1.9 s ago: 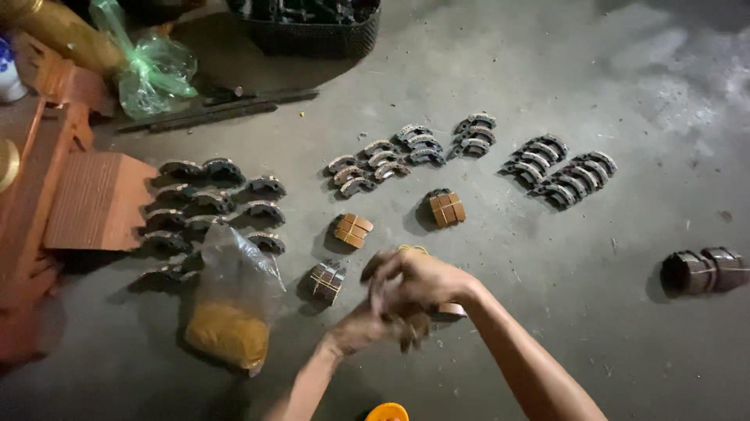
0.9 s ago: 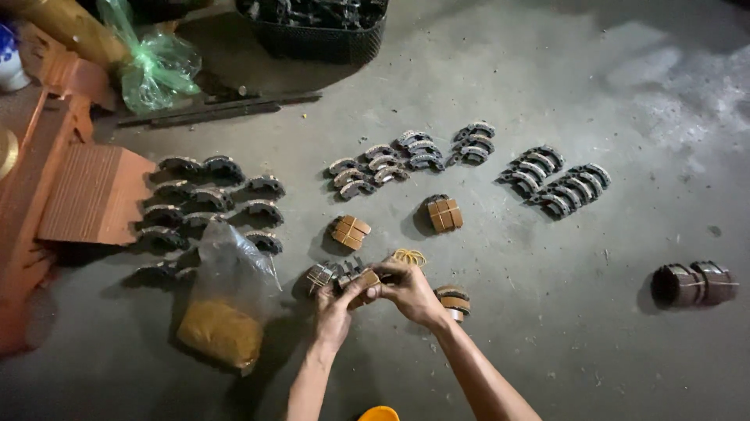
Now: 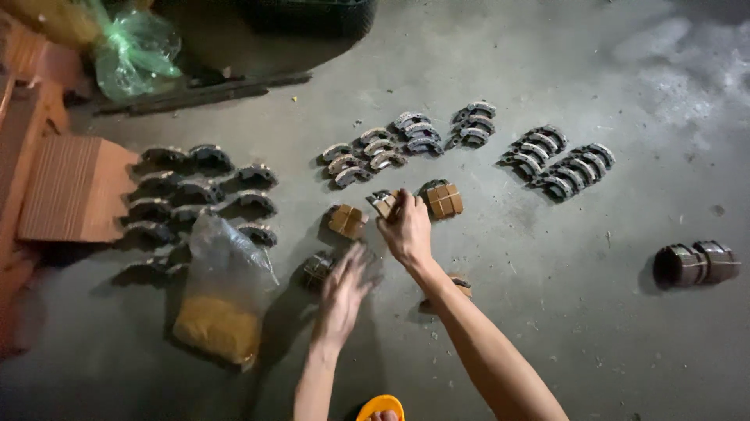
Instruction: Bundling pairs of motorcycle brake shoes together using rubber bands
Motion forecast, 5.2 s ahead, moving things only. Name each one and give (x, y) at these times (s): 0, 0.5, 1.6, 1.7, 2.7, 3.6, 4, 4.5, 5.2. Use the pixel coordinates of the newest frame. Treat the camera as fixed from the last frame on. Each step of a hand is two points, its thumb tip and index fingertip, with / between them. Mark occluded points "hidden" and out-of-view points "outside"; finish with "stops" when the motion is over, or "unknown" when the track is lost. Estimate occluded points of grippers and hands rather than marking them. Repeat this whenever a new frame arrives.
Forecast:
brown brake shoe bundle: (455, 290) (445, 292) (357, 272) (356, 270) (344, 287) (353, 311) (326, 259) (349, 283) (346, 272)
yellow rubber band: hidden hidden hidden hidden (417, 237) (374, 291) (370, 278) (366, 262) (353, 275)
left hand: (353, 266)/(360, 242) (378, 289)/(381, 281) (355, 273)/(357, 278) (349, 272)/(354, 273) (353, 277)/(346, 273) (368, 310)/(375, 305) (356, 248)/(353, 251) (359, 287)/(363, 275) (361, 267)/(348, 270)
right hand: (379, 222)/(398, 192) (436, 280)/(439, 250) (351, 273)/(367, 262) (355, 274)/(367, 260) (416, 238)/(418, 237) (382, 283)/(385, 278) (365, 287)/(372, 295) (411, 251)/(367, 249) (370, 305)/(365, 292)

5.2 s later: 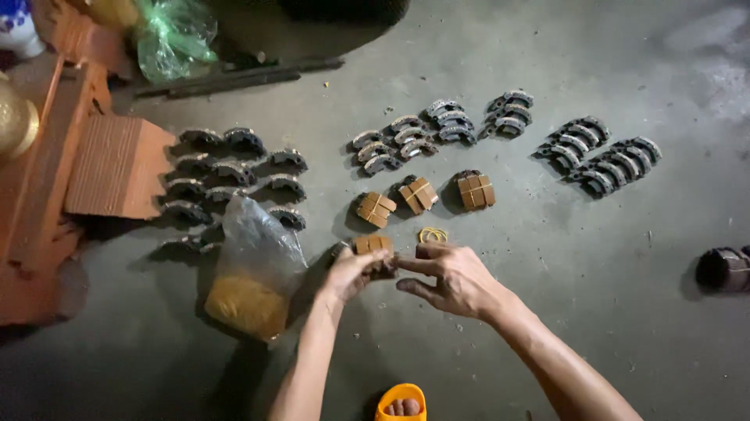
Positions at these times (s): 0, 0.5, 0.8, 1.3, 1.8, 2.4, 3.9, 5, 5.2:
brown brake shoe bundle: (374, 251) (368, 257) (422, 321) (390, 255) (402, 263) stops
brown brake shoe bundle: (412, 138) (412, 138) (412, 138) (412, 138) (412, 138) (403, 127) (359, 135) (377, 250) (378, 252)
yellow rubber band: (382, 254) (376, 258) (406, 306) hidden hidden hidden hidden hidden hidden
left hand: (387, 250)/(373, 252) (390, 257)/(386, 250) (414, 347)/(433, 338) (391, 251)/(392, 258) (393, 275)/(388, 267) (406, 275)/(406, 267) (374, 282)/(378, 278) (370, 230)/(379, 232) (387, 254)/(377, 246)
right hand: (397, 284)/(392, 271) (393, 285)/(388, 274) (406, 286)/(409, 281) (388, 275)/(396, 237) (405, 276)/(410, 240) (432, 146)/(425, 133) (381, 148)/(377, 145) (439, 236)/(443, 229) (434, 243)/(439, 231)

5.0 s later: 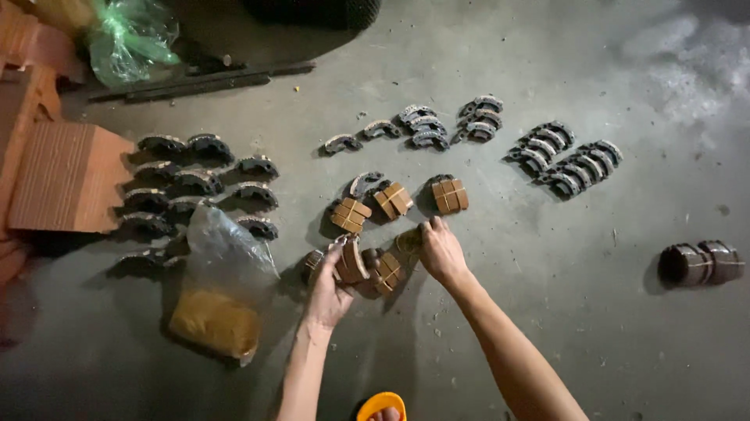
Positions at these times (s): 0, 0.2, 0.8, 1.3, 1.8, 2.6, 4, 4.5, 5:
brown brake shoe bundle: (350, 262) (352, 264) (364, 252) (393, 295) (348, 259) (339, 253) (365, 260) (373, 252) (456, 249)
yellow rubber band: hidden (412, 237) (378, 243) (381, 276) (370, 270) (350, 261) hidden hidden hidden
left hand: (347, 240)/(356, 241) (365, 264)/(355, 256) (385, 251)/(382, 253) (411, 316)/(417, 291) (349, 232)/(345, 239) (370, 262)/(360, 252) (357, 259)/(361, 263) (364, 251)/(377, 254) (391, 272)/(385, 247)
right hand: (420, 243)/(424, 235) (416, 249)/(421, 237) (384, 252)/(382, 242) (367, 249)/(372, 242) (396, 241)/(375, 251) (362, 274)/(360, 268) (353, 276)/(362, 260) (366, 273)/(374, 235) (460, 263)/(473, 246)

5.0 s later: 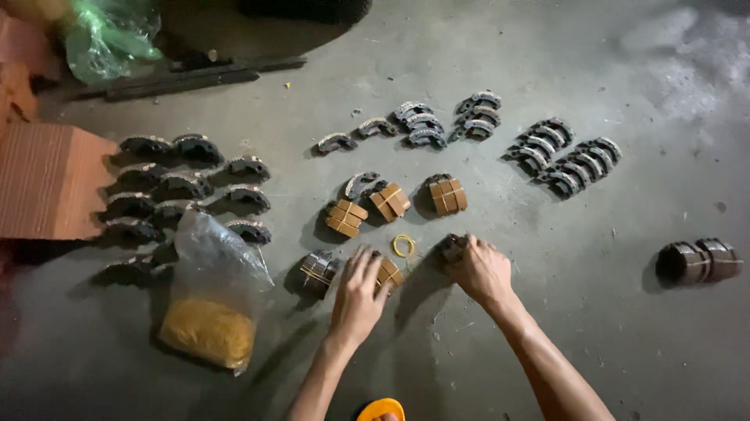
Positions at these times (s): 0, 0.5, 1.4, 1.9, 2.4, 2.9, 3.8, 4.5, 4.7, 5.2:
brown brake shoe bundle: (335, 143) (335, 143) (371, 124) (335, 143) (354, 209) (348, 266) (345, 266) (341, 258) (371, 258) (337, 255)
yellow rubber band: hidden hidden hidden hidden hidden hidden (426, 229) (427, 229) (384, 262) (375, 251)
left hand: (388, 282)/(381, 257) (389, 299)/(384, 261) (389, 288)/(387, 258) (391, 290)/(389, 256) (322, 222)/(357, 218) (354, 263)/(343, 256) (358, 256)/(339, 258) (356, 254)/(343, 251) (349, 232)/(373, 239) (370, 262)/(363, 245)
right hand: (458, 267)/(471, 249) (382, 164)/(373, 147) (371, 119)/(361, 111) (334, 151)/(325, 138) (361, 219)/(352, 203) (379, 273)/(372, 250) (424, 240)/(422, 238) (425, 223)/(426, 200) (394, 263)/(393, 248) (394, 266)/(397, 254)

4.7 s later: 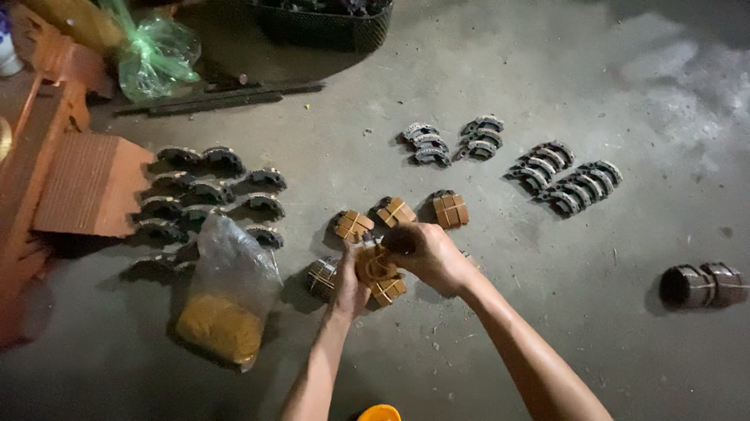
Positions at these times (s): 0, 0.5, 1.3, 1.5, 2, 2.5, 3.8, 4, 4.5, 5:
brown brake shoe bundle: (373, 262) (342, 258) (345, 267) (347, 262) (357, 271) (372, 313) (363, 269) (381, 255) (393, 173) (372, 164)
yellow rubber band: (382, 262) (374, 252) (365, 263) (362, 266) (359, 275) (381, 307) hidden hidden hidden hidden
left hand: (353, 236)/(374, 244) (370, 264)/(365, 248) (349, 249)/(347, 255) (358, 257)/(353, 252) (376, 295)/(372, 268) (381, 338)/(396, 310) (361, 265)/(365, 272) (359, 239)/(375, 247) (411, 295)/(401, 264) (405, 291)/(398, 265)
right hand: (391, 263)/(391, 250) (391, 266)/(394, 256) (397, 245)/(390, 258) (360, 297)/(357, 279) (365, 321)/(352, 286) (390, 289)/(389, 285) (360, 297)/(372, 259) (378, 276)/(389, 233) (387, 185)/(401, 151) (447, 160)/(447, 141)

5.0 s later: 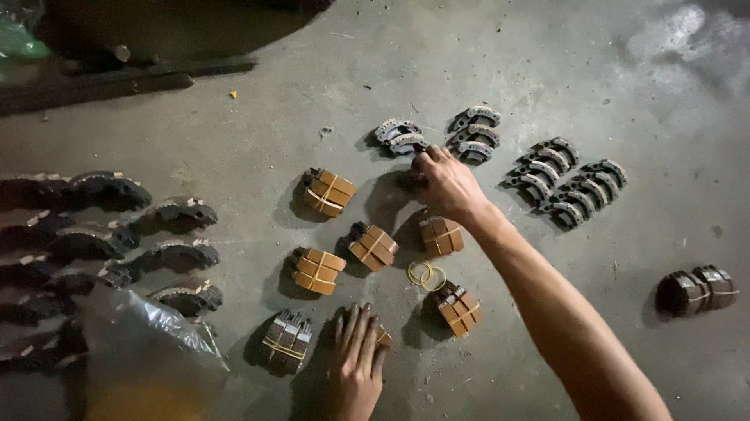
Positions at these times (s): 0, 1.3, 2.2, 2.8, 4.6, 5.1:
gray brake shoe stack: (407, 147) (409, 186) (299, 339) outside hidden hidden
left hand: (388, 352)/(376, 322) (387, 341)/(369, 306) (318, 336)/(307, 320) (328, 387)/(339, 347) unknown
right hand: (423, 176)/(422, 151) (397, 187)/(392, 181) (431, 261)/(434, 260) (416, 260)/(422, 255) (426, 299)/(432, 291) (393, 266)/(382, 245)

